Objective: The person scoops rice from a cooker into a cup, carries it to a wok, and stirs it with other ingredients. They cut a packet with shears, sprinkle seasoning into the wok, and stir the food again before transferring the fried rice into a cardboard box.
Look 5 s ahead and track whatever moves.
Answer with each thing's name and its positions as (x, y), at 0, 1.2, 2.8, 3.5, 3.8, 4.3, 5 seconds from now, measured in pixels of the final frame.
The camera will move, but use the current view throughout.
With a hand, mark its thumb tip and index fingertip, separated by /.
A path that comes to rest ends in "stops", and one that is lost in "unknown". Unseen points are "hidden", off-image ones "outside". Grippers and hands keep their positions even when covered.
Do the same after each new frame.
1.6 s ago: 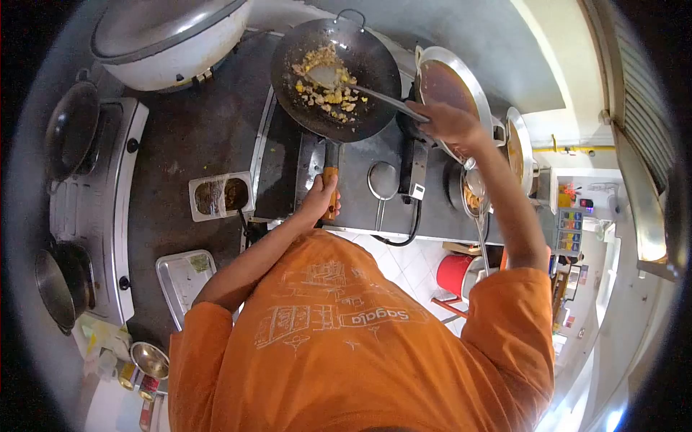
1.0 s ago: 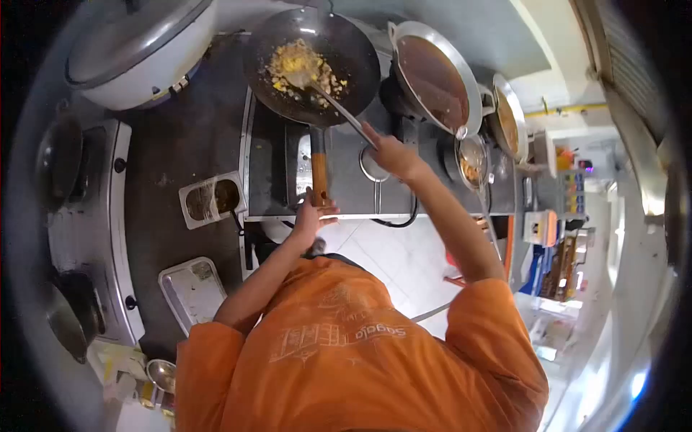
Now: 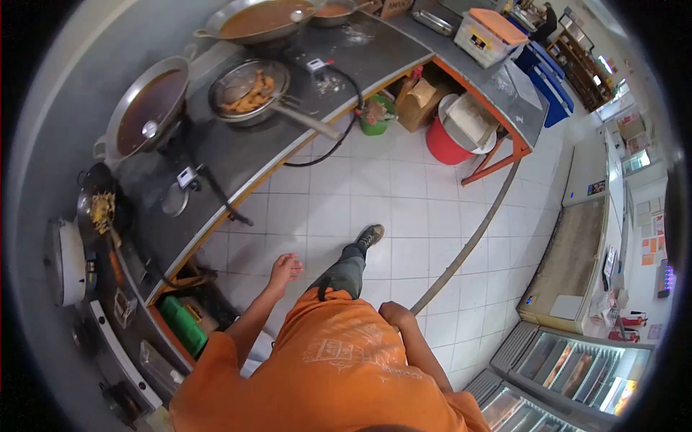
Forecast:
left hand: (294, 256)/(297, 257) (621, 126)/(619, 128) (577, 100)/(575, 100) (559, 61)/(557, 62) (543, 45)/(541, 46) (531, 14)/(530, 14) outside
right hand: (379, 319)/(384, 320) (661, 235)/(662, 236) (586, 144)/(586, 147) (567, 78)/(566, 79) (554, 37)/(552, 36) (528, 8)/(526, 7) outside

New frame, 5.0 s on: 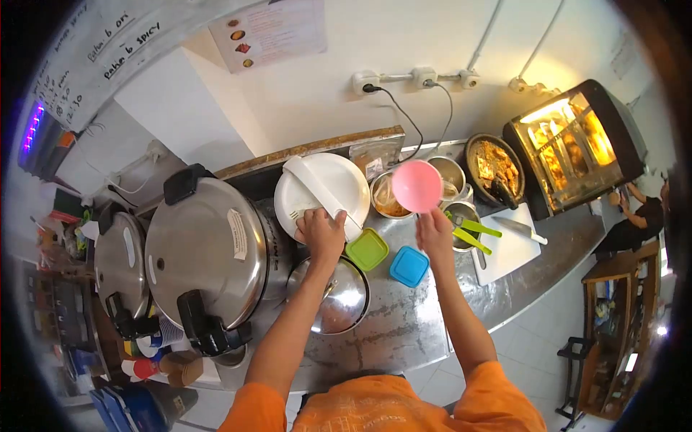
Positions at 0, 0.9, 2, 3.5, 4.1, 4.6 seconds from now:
pink scoop cup with handle: (417, 188) (303, 195) (316, 187) (304, 216) (312, 205) (316, 217)
white rice cooker lid: (321, 197) (283, 133) (293, 133) (299, 127) (303, 131) (314, 149)
left hand: (343, 215)/(328, 213) (282, 104)/(250, 110) (297, 112)/(259, 116) (303, 122)/(269, 121) (305, 126)/(270, 123) (324, 162)/(285, 142)
right hand: (423, 207)/(415, 215) (321, 197)/(324, 193) (329, 191)/(331, 191) (323, 218)/(324, 217) (327, 212)/(331, 210) (345, 218)/(351, 221)

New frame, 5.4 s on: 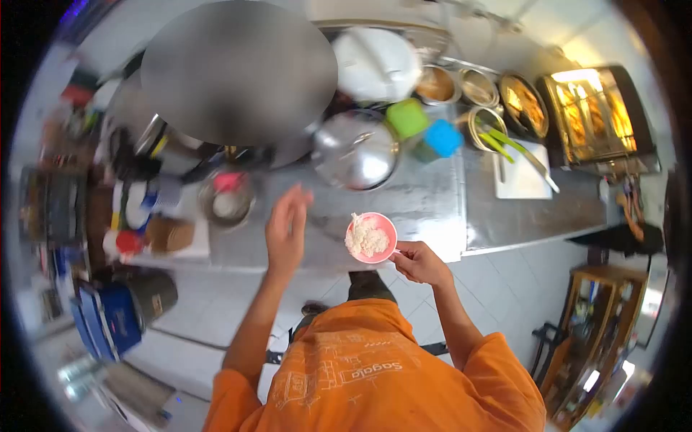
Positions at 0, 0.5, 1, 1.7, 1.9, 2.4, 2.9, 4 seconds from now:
pink scoop cup with handle: (371, 238) (208, 391) (164, 408) (115, 396) (99, 379) (69, 348) (55, 312) (38, 247)
left hand: (299, 211)/(297, 194) outside (219, 426)/(221, 424) (149, 411)/(150, 409) (115, 401)/(116, 401) (100, 365)/(101, 364) (79, 336)/(80, 336) (51, 277)/(53, 277)
right hand: (389, 255)/(381, 256) (216, 399)/(220, 399) (162, 410)/(167, 409) (113, 397)/(115, 396) (99, 381)/(101, 380) (69, 348)/(70, 349) (55, 315)/(56, 315) (37, 253)/(38, 253)

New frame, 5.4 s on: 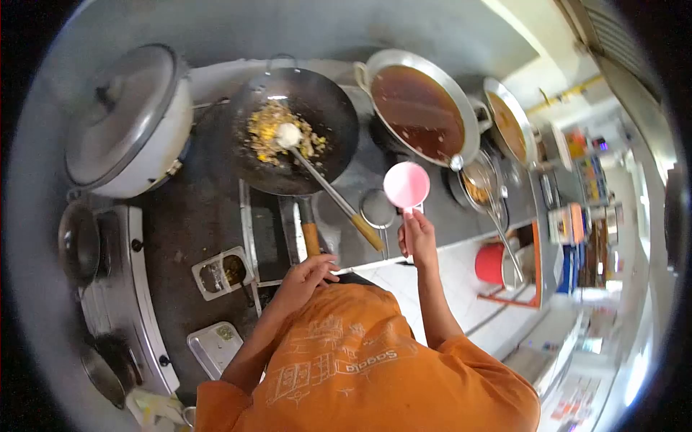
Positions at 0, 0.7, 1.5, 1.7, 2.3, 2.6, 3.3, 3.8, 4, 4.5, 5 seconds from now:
long metal spatula: (328, 189) (328, 189) (333, 175) (335, 159) (344, 185) (354, 149) (344, 160) (337, 148) (342, 150) (339, 127) (360, 126)
pink scoop cup with handle: (407, 188) (442, 218) (438, 211) stops
left hand: (325, 266)/(333, 259) (361, 243)/(369, 243) (313, 240)/(313, 241) (318, 239)/(321, 241) (314, 240)/(317, 246) (312, 239)/(316, 245) (305, 241)/(314, 247) (302, 279)/(298, 281) (310, 275)/(306, 281) (309, 273)/(304, 282) (307, 273)/(313, 277)
right hand: (409, 214)/(400, 215) (446, 233)/(444, 236) (369, 219)/(363, 190) (383, 193)/(369, 164) (409, 211)/(390, 183) (415, 152)/(389, 148) (403, 178)/(383, 161) (386, 184)/(374, 164) (402, 164)/(379, 147) (406, 131)/(379, 122) (432, 117)/(404, 104)

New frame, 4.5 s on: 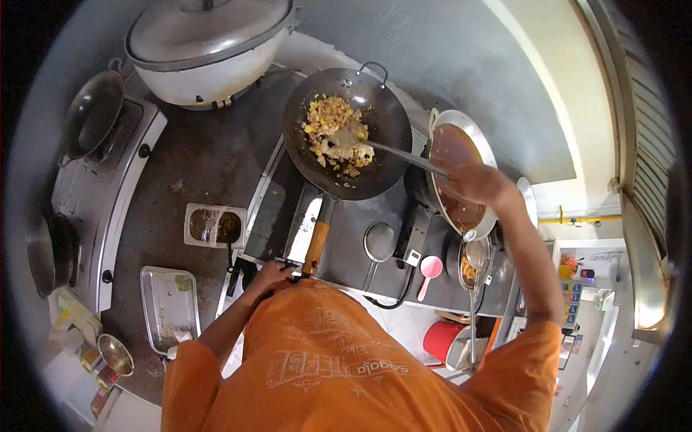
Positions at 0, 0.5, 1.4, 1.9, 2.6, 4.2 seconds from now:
long metal spatula: (405, 156) (427, 165) (399, 183) (396, 150) (395, 157) (396, 165)
left hand: (294, 269)/(283, 275) (291, 268)/(294, 274) (285, 270)/(279, 274) (281, 268)/(279, 274) (291, 249)/(299, 255) (312, 254)/(309, 248)
right hand: (459, 189)/(440, 170) (489, 189)/(471, 167) (427, 219)/(425, 193) (447, 196)/(432, 178) (444, 192)/(433, 174) (440, 207)/(427, 177)

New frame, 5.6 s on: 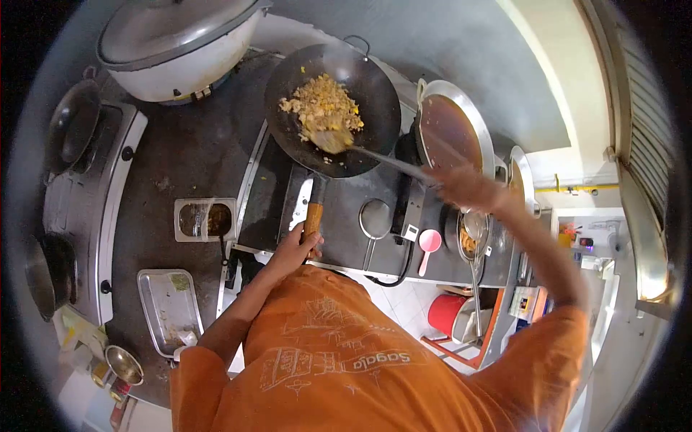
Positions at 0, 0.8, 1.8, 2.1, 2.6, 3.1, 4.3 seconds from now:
black wok with wooden handle: (333, 110) (331, 110) (332, 111) (333, 111) (331, 110) (333, 108) (313, 118)
long metal spatula: (389, 162) (369, 135) (404, 72) (400, 73) (398, 121) (360, 171) (427, 111)
left hand: (317, 235)/(316, 228) (316, 235)/(316, 230) (310, 232)/(308, 226) (310, 231)/(309, 225) (311, 219)/(302, 199) (353, 206)/(359, 201) (324, 227)/(321, 226)
right hand: (440, 195)/(422, 176) (413, 179)/(402, 153) (461, 95)/(438, 78) (457, 98)/(430, 76) (444, 180)/(445, 163) (389, 229)/(395, 211) (468, 170)/(469, 155)

